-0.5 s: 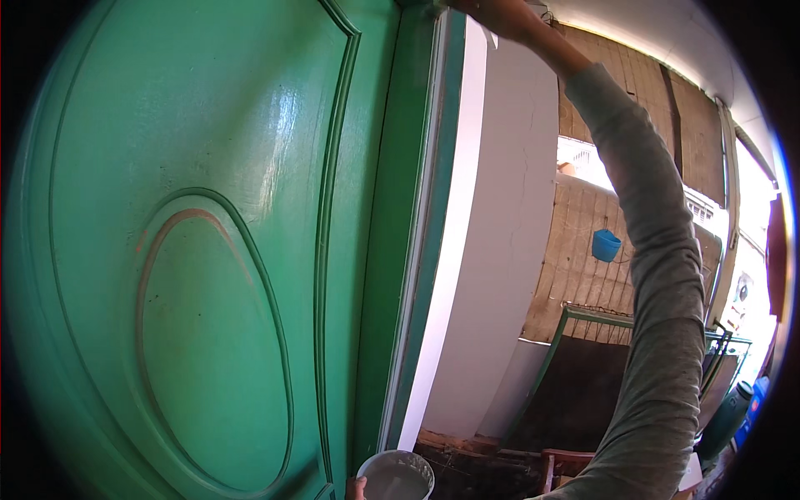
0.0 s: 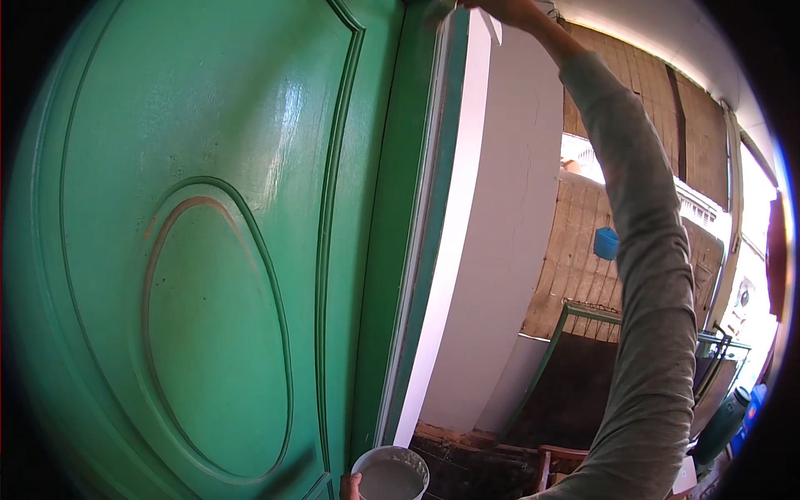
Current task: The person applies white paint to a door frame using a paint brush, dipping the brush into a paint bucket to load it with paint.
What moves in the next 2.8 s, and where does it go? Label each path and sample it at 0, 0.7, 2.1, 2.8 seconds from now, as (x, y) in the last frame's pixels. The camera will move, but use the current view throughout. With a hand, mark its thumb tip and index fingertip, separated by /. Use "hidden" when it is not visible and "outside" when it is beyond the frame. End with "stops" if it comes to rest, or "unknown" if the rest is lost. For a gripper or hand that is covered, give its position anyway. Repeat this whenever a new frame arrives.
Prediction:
paint brush with orange handle: (455, 6) (511, 276) (504, 444) (495, 428)
small white paint bucket: hidden (397, 495) (438, 487) (423, 475)
right hand: outside (507, 281)/(502, 268) (506, 444)/(504, 440) (501, 423)/(494, 418)

